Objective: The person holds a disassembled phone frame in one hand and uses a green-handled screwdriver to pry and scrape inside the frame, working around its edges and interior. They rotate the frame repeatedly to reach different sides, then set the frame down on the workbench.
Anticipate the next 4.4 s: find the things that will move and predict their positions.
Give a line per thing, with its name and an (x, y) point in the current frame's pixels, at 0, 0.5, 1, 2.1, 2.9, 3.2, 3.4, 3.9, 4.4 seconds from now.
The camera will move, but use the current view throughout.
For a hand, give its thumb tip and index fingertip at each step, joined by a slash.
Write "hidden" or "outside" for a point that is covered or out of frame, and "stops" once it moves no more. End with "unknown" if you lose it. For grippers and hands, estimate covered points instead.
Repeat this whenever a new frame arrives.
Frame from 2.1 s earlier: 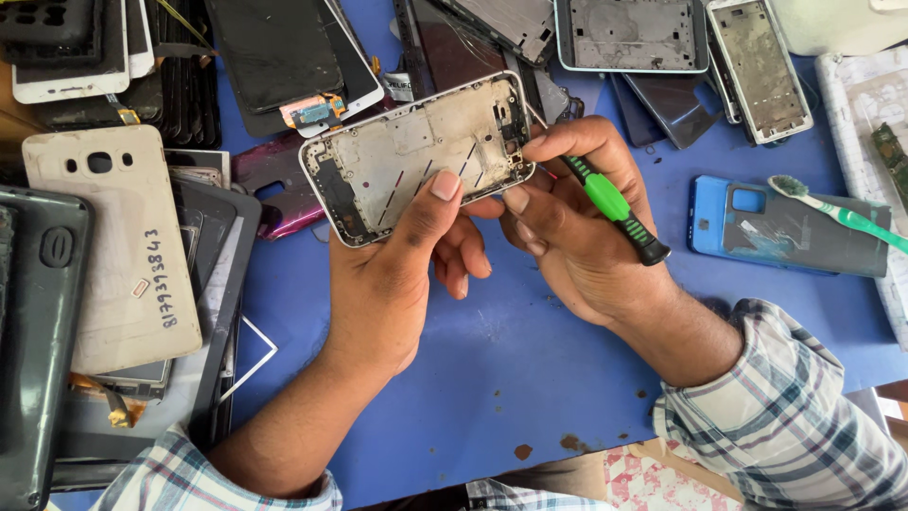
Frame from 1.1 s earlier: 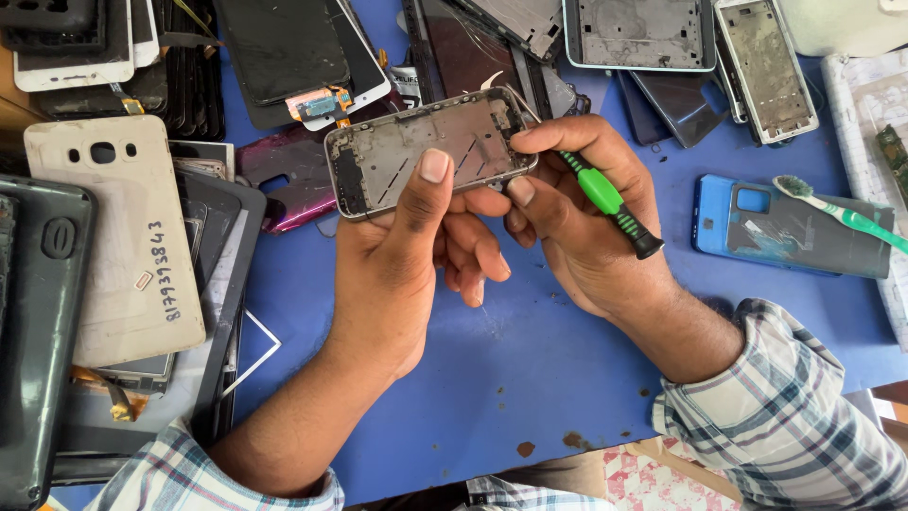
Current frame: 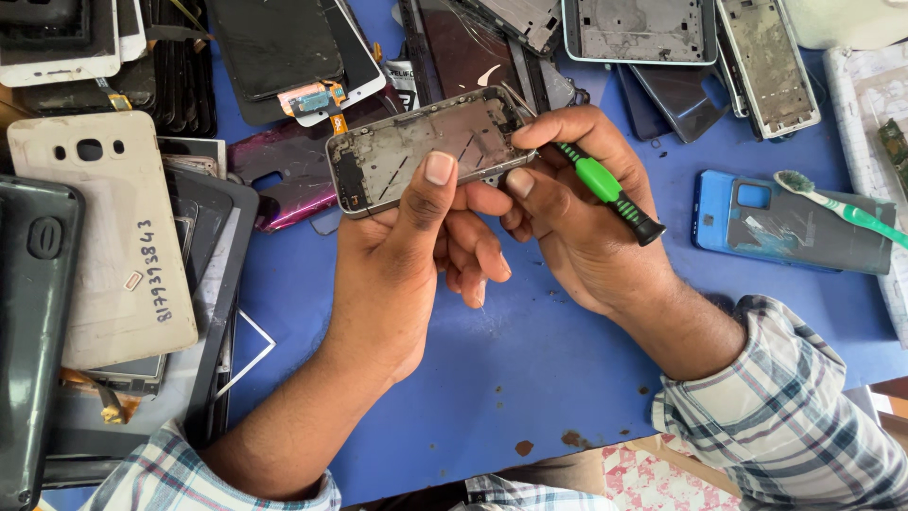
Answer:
green-handled screwdriver: (593, 176) (595, 175) (600, 181) (610, 187) (601, 183) (601, 183) (601, 187) stops
left hand: (434, 153)/(492, 209) (440, 163)/(497, 209) (433, 165)/(494, 219) (456, 173)/(499, 203) (434, 160)/(488, 204) (440, 164)/(492, 196) (437, 162)/(488, 189) (426, 164)/(483, 208) (427, 162)/(483, 205)
right hand: (522, 179)/(528, 146) (528, 174)/(531, 142) (531, 176)/(538, 146) (533, 177)/(550, 148) (527, 182)/(537, 155) (529, 178)/(539, 150) (527, 186)/(540, 153) (524, 189)/(537, 149) (522, 185)/(530, 155)

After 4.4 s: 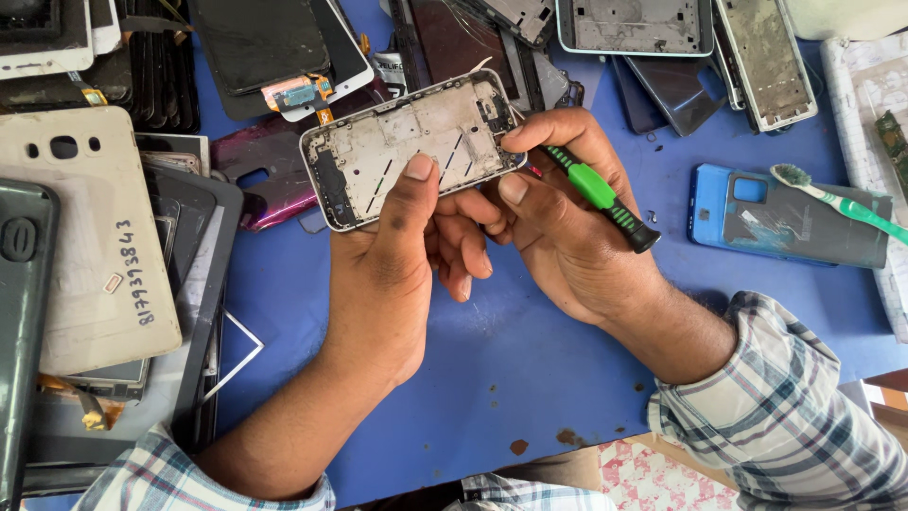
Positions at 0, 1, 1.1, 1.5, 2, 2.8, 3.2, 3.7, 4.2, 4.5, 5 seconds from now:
silver disassembled phone frame: (413, 149) (405, 136) (394, 128) (407, 124) (446, 163) (459, 167) (452, 165) (443, 165) (451, 159) stops
green-handled screwdriver: (589, 183) (587, 199) (573, 214) (583, 196) (592, 185) (644, 200) (566, 225) (557, 233) (545, 256) (551, 251) (570, 234)
left hand: (416, 157)/(475, 201) (397, 138)/(449, 162) (381, 132)/(427, 141) (386, 149)/(411, 127) (335, 136)/(449, 121) (352, 141)/(462, 123) (348, 137)/(461, 129) (343, 133)/(452, 125) (346, 138)/(447, 120) (357, 140)/(441, 125) (356, 137)/(448, 133)
right hand: (515, 180)/(523, 149) (495, 188)/(500, 161) (492, 194)/(494, 171) (521, 158)/(505, 144) (539, 143)/(521, 127) (587, 141)/(566, 104) (489, 198)/(500, 175) (489, 204)/(495, 179) (479, 228)/(482, 210) (478, 223)/(484, 208) (484, 220)/(489, 205)

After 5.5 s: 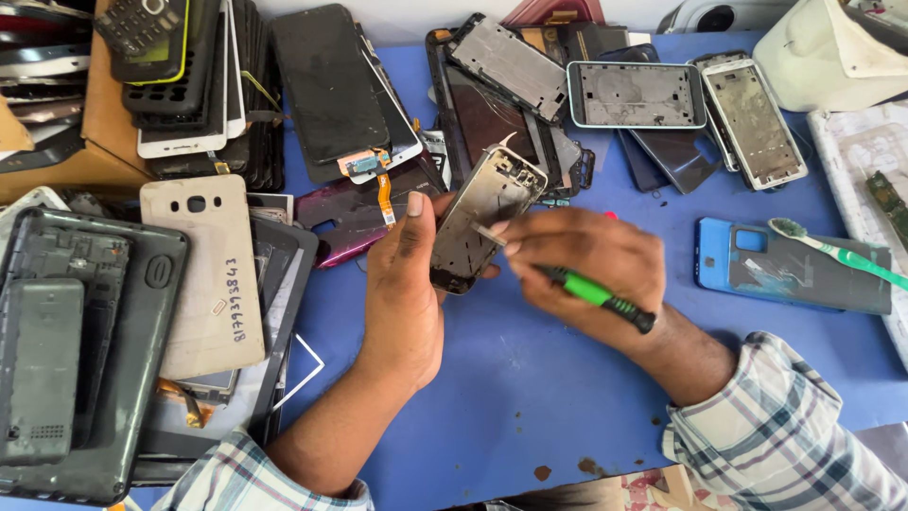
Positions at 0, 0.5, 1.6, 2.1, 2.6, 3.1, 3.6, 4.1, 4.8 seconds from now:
green-handled screwdriver: (579, 285) (574, 289) (574, 293) (552, 307) (549, 314) (550, 314) (562, 308) (562, 306) (569, 303)
left hand: (412, 202)/(477, 199) (417, 200)/(482, 200) (410, 200)/(471, 184) (392, 201)/(485, 189) (394, 204)/(489, 187) (389, 199)/(504, 189) (394, 205)/(496, 191) (400, 201)/(492, 184) (403, 200)/(497, 187)
right hand: (509, 264)/(515, 250) (510, 259)/(515, 247) (502, 267)/(510, 255) (497, 281)/(497, 265) (496, 293)/(491, 272) (488, 299)/(488, 282) (497, 286)/(498, 272) stops

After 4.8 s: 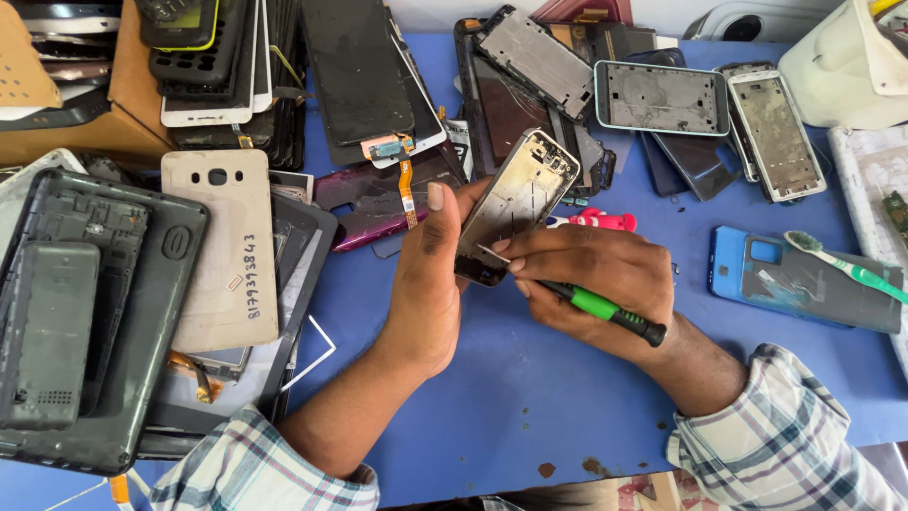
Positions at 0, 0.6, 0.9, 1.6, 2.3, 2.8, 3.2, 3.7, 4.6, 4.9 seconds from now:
silver disassembled phone frame: (515, 204) (510, 204) (507, 204) (507, 206) (519, 207) (517, 211) (508, 209) (509, 209) (474, 179) (457, 187)
green-handled screwdriver: (587, 301) (580, 302) (584, 294) (569, 308) (572, 312) (566, 318) (551, 332) (567, 327) (581, 312) (593, 303)
left hand: (430, 187)/(518, 181) (426, 188)/(517, 186) (423, 185)/(513, 184) (420, 183)/(519, 185) (426, 191)/(525, 187) (419, 190)/(522, 188) (387, 193)/(511, 185) (380, 200)/(510, 184) (399, 173)/(484, 154) (397, 172)/(476, 154)
right hand: (519, 280)/(521, 263) (517, 276)/(520, 261) (519, 271)/(521, 255) (511, 290)/(509, 269) (500, 300)/(508, 274) (497, 303)/(505, 273) (489, 321)/(492, 292) (499, 313)/(504, 289) (517, 285)/(524, 268) (524, 270)/(538, 257)

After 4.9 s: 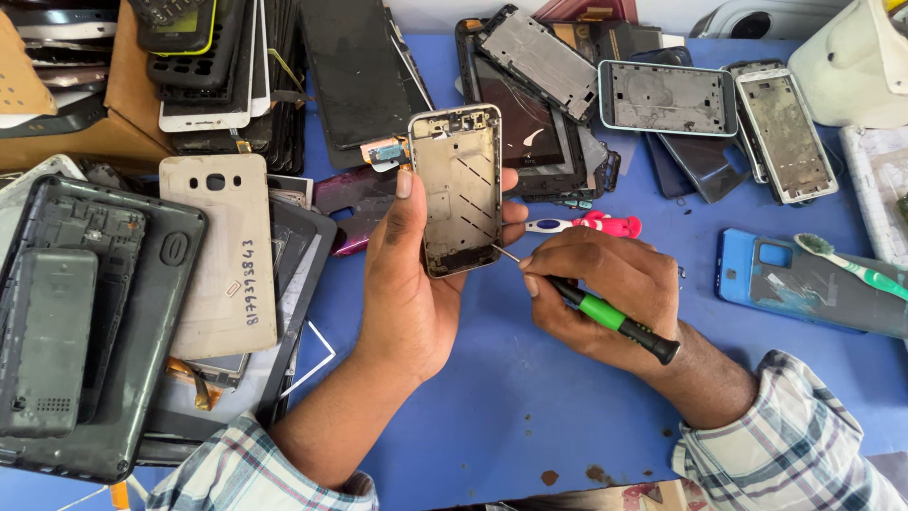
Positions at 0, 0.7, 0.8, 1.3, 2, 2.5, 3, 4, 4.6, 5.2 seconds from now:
silver disassembled phone frame: (457, 190) (420, 218) (420, 219) (419, 219) (434, 227) (428, 243) (426, 237) (407, 234) (422, 257) (417, 251)
green-handled screwdriver: (596, 308) (590, 311) (591, 310) (604, 292) (593, 310) (583, 306) (582, 294) (581, 299) (573, 308) (552, 328)
left hand: (396, 176)/(476, 156) (389, 190)/(454, 173) (391, 191)/(453, 173) (387, 183)/(456, 181) (440, 210)/(483, 199) (454, 239)/(480, 228) (430, 233)/(472, 225) (259, 258)/(450, 219) (247, 281)/(481, 260) (249, 271)/(468, 249)
right hand: (526, 274)/(540, 261) (526, 271)/(537, 260) (526, 270)/(538, 260) (531, 268)/(539, 256) (520, 282)/(535, 266) (504, 286)/(517, 262) (516, 271)/(511, 270) (522, 288)/(527, 264) (511, 311)/(514, 295) (489, 333)/(491, 307)

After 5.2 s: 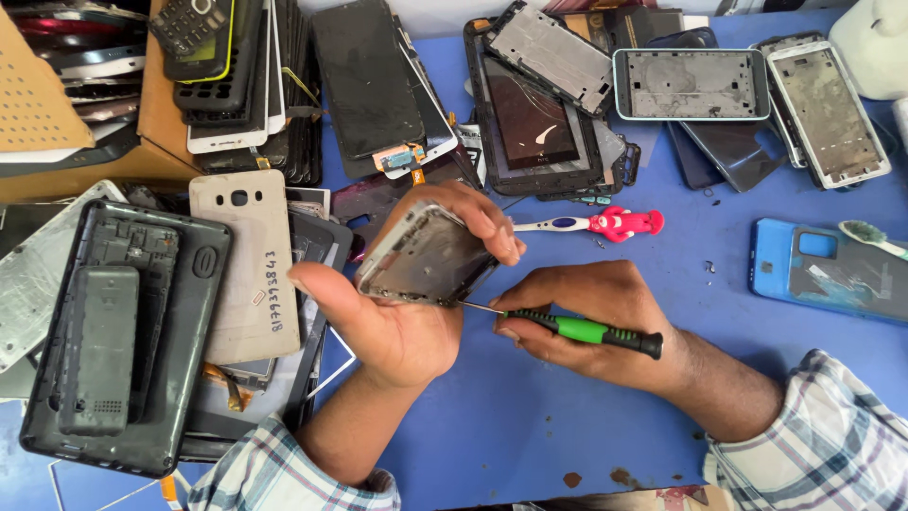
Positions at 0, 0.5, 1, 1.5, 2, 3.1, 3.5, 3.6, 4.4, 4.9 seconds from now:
silver disassembled phone frame: (427, 257) (400, 240) (439, 288) (406, 260) (397, 247) (448, 273) (485, 305) (485, 304) (423, 242) (412, 236)
green-handled screwdriver: (572, 328) (553, 355) (571, 315) (558, 356) (553, 366) (587, 325) (579, 316) (575, 313) (567, 312) (610, 289)
left hand: (267, 283)/(480, 252) (240, 250)/(432, 227) (292, 325)/(497, 276) (231, 279)/(451, 252) (213, 256)/(434, 240) (306, 316)/(505, 258) (379, 368)/(531, 273) (374, 362)/(530, 273) (268, 224)/(459, 237) (267, 224)/(439, 216)
right hand: (508, 334)/(509, 308) (491, 342)/(491, 309) (513, 323)/(501, 308) (486, 348)/(483, 305) (486, 352)/(477, 301) (522, 305)/(529, 309) (522, 309)/(531, 322) (519, 308)/(529, 323) (507, 310)/(493, 317) (549, 262)/(531, 277)

